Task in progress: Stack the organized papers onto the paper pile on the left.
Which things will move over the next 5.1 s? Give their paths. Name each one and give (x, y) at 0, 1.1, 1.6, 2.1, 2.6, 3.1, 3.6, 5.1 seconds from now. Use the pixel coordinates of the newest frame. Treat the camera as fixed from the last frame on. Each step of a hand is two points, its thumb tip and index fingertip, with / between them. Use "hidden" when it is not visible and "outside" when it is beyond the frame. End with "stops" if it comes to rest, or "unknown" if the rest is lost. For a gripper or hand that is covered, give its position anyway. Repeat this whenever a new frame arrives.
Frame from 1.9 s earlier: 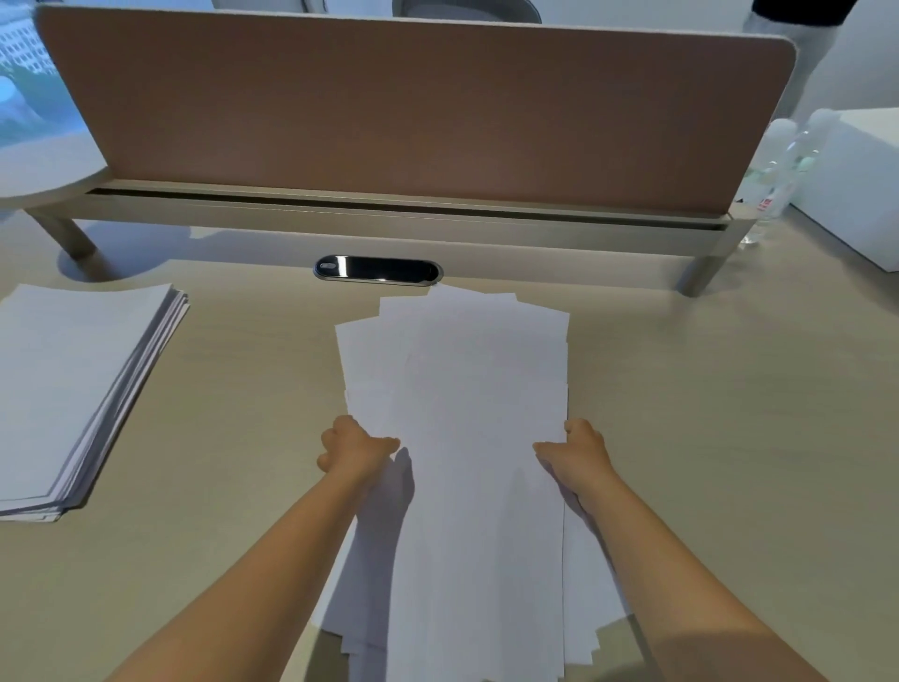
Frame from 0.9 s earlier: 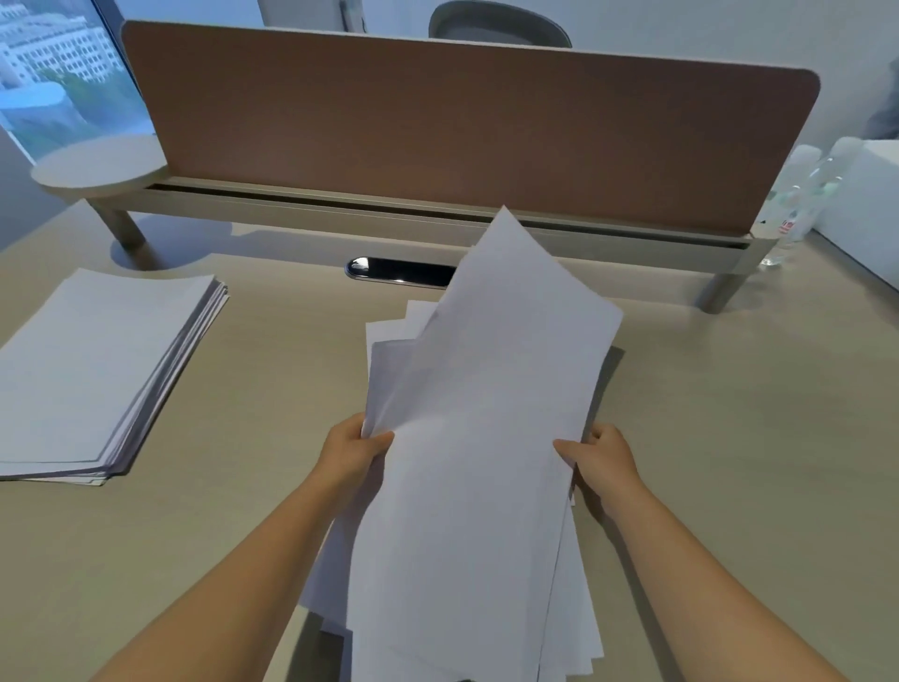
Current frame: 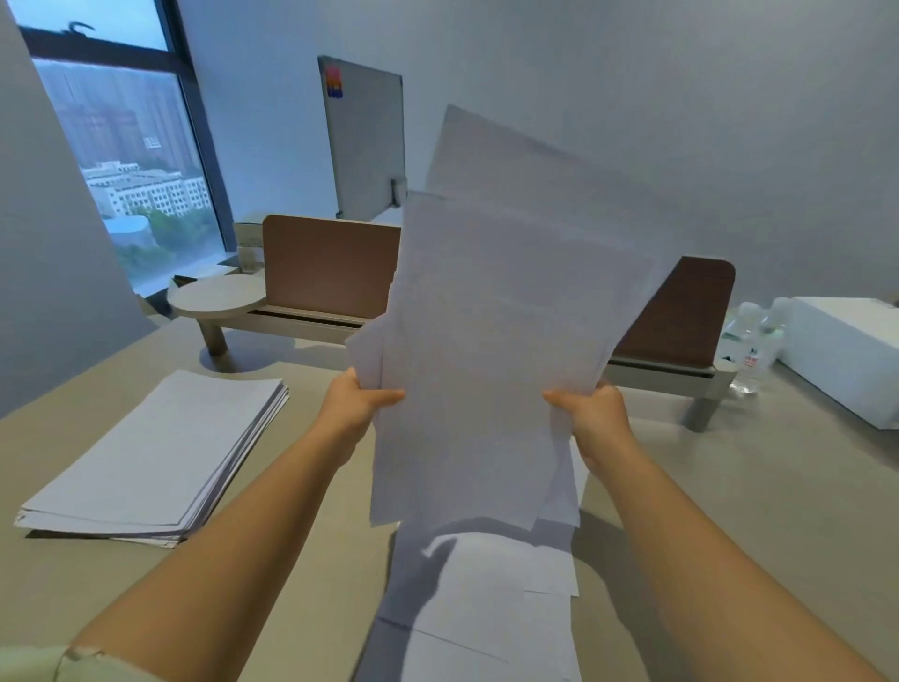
batch of white paper sheets: (485, 352) (488, 386) (491, 373) (490, 433) (498, 428) (492, 420) (506, 381) (360, 419)
left hand: (403, 391)/(400, 365) (424, 403)/(419, 371) (430, 413)/(429, 397) (432, 443)/(423, 416) (443, 409)/(434, 379) (446, 444)/(437, 421) (453, 390)/(448, 366) (285, 412)/(294, 403)
right hand: (542, 393)/(552, 375) (539, 407)/(548, 378) (532, 409)/(545, 391) (540, 444)/(546, 418) (555, 411)/(561, 388) (541, 455)/(543, 438) (556, 386)/(565, 374) (443, 433)/(428, 429)

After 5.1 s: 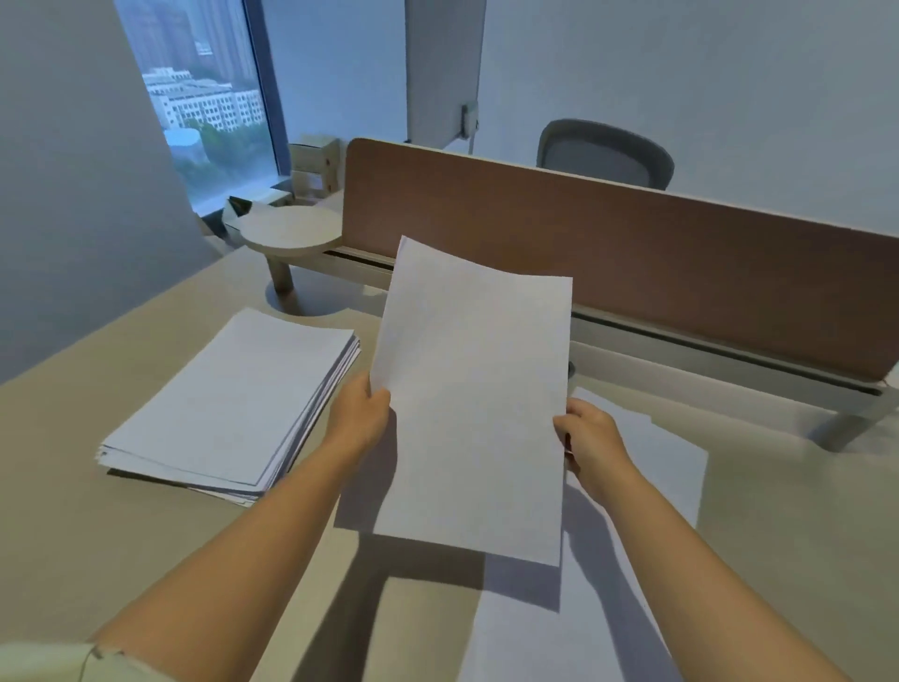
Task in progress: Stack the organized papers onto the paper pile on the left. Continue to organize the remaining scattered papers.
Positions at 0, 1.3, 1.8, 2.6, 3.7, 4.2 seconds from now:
batch of white paper sheets: (468, 408) (229, 380) hidden hidden hidden hidden
batch of white paper sheets: (604, 548) (604, 548) (604, 548) (585, 532) (572, 587) (584, 524)
left hand: (378, 385)/(384, 373) (316, 369)/(325, 369) (485, 473)/(455, 445) (529, 435)/(502, 413) (494, 520)/(493, 524) (503, 473)/(514, 466)
right hand: (558, 432)/(542, 426) (435, 409)/(436, 398) (663, 520)/(680, 505) (662, 501)/(677, 486) (623, 557)/(630, 560) (636, 497)/(631, 472)

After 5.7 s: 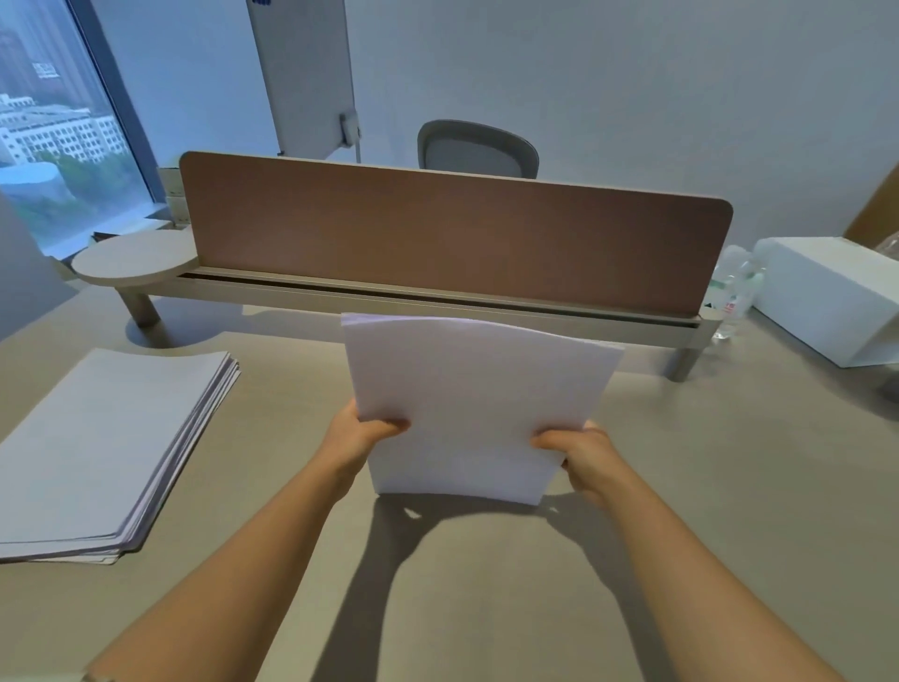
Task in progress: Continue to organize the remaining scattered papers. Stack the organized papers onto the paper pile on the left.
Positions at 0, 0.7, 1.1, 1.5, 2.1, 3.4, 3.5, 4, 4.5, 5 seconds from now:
batch of white paper sheets: (471, 408) (317, 378) (121, 420) (108, 449) hidden hidden hidden hidden hidden hidden
thick pile of white paper: (105, 447) (105, 447) (105, 447) (105, 447) (186, 478) (343, 506) (346, 503) (365, 415) (354, 403) (346, 378)
left hand: (416, 428)/(406, 400) (235, 395)/(234, 384) (28, 429)/(47, 420) (20, 438)/(32, 423) (26, 453)/(28, 434) (184, 576)/(191, 569) (186, 587)/(193, 575) (233, 495)/(234, 477) (183, 485)/(188, 466) (174, 462)/(174, 428)
right hand: (524, 443)/(528, 419) (391, 385)/(382, 366) (195, 407)/(182, 413) (175, 443)/(169, 438) (152, 442)/(181, 442) (338, 585)/(353, 546) (338, 599)/(353, 556) (369, 517)/(380, 490) (353, 499)/(365, 479) (345, 478)/(365, 456)

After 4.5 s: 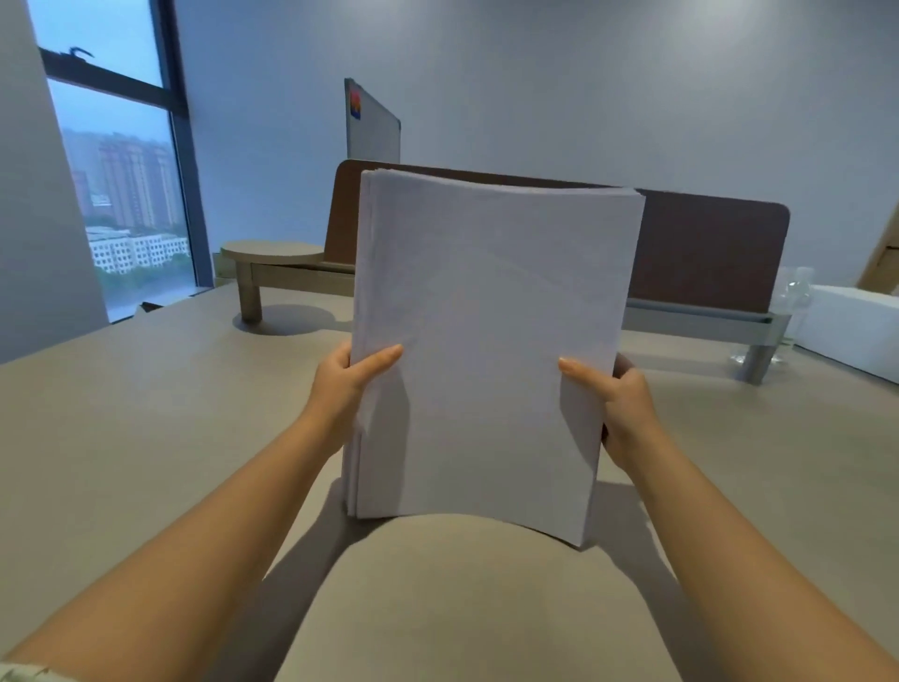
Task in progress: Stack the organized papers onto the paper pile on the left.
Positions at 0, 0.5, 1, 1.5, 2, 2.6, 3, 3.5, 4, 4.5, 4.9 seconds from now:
thick pile of white paper: (485, 352) (485, 321) (482, 351) (501, 360) (500, 362) (505, 344) (497, 353) (505, 380) (475, 403) (461, 390) (474, 395)
left hand: (396, 342)/(392, 336) (400, 311)/(388, 299) (418, 316)/(401, 296) (434, 332)/(420, 316) (428, 340)/(417, 327) (433, 317)/(421, 301) (432, 379)/(422, 351) (374, 376)/(379, 410) (409, 417)/(398, 396) (381, 380)/(379, 353) (376, 367)/(383, 343)
right hand: (552, 358)/(559, 346) (561, 319)/(569, 312) (554, 327)/(565, 322) (569, 347)/(582, 334) (580, 360)/(583, 350) (586, 326)/(594, 318) (569, 343)/(581, 335) (562, 377)/(571, 370) (526, 409)/(536, 416) (563, 423)/(574, 436) (560, 406)/(568, 391)

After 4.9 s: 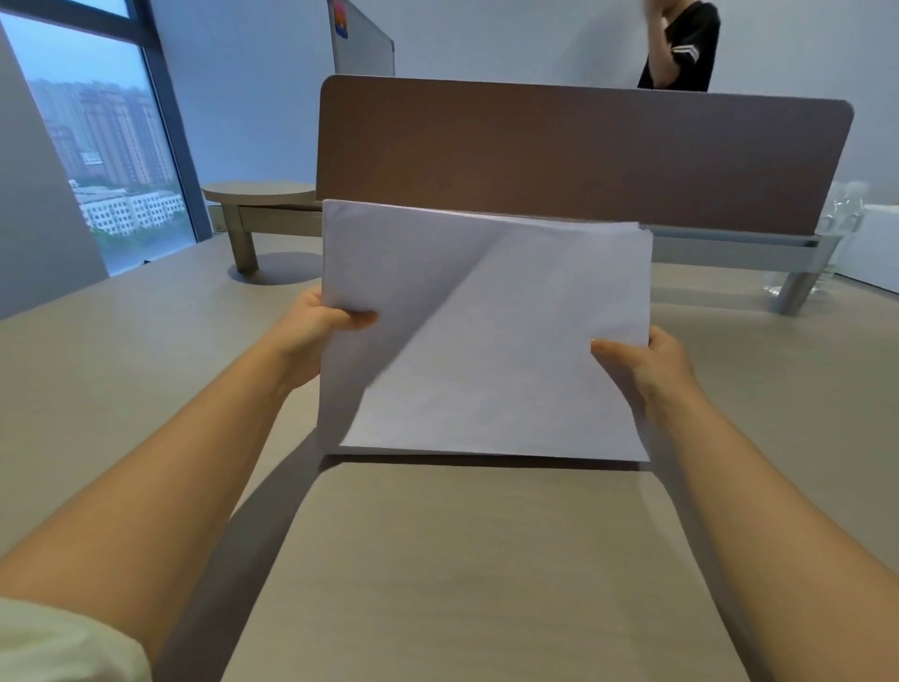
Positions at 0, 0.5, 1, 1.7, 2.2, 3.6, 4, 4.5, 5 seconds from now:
thick pile of white paper: (486, 337) (509, 308) (501, 310) (512, 333) (512, 320) (523, 334) (535, 326) (527, 324) (490, 317)
left hand: (377, 309)/(382, 282) (401, 289)/(395, 273) (393, 294)/(379, 282) (402, 306)/(389, 279) (394, 287)/(389, 272) (408, 314)/(398, 292) (416, 316)/(408, 284) (412, 311)/(402, 282) (415, 256)/(411, 223)
right hand: (582, 344)/(592, 328) (608, 317)/(617, 301) (599, 323)/(617, 314) (612, 340)/(630, 316) (619, 315)/(631, 302) (626, 350)/(636, 327) (642, 343)/(655, 321) (637, 329)/(651, 314) (580, 288)/(671, 199)

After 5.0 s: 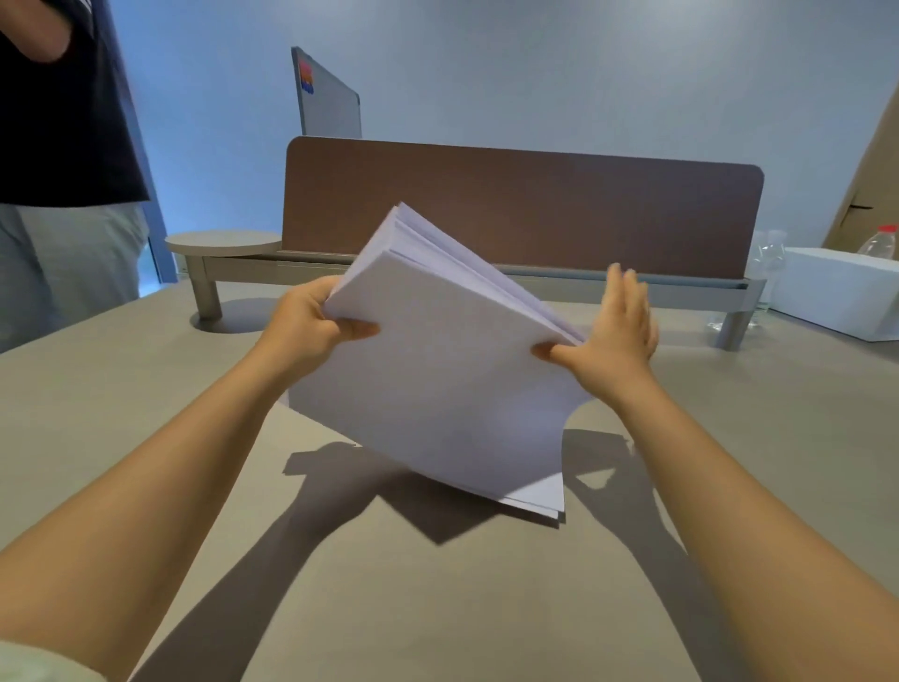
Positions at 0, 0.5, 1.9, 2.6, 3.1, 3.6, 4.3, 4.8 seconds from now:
thick pile of white paper: (449, 368) (470, 353) (523, 326) (524, 323) (522, 328) (526, 329) (526, 316) (509, 329)
left hand: (375, 313)/(371, 282) (366, 304)/(273, 257) (449, 319)/(444, 289) (447, 326)/(443, 298) (449, 329)/(438, 307) (452, 346)/(445, 322) (445, 329)/(437, 313) (440, 350)/(433, 331)
right hand: (533, 339)/(609, 258) (539, 337)/(549, 333) (590, 343)/(601, 323) (583, 343)/(587, 332) (579, 342)/(595, 329) (580, 367)/(594, 354) (587, 345)/(605, 339) (585, 344)/(608, 330)

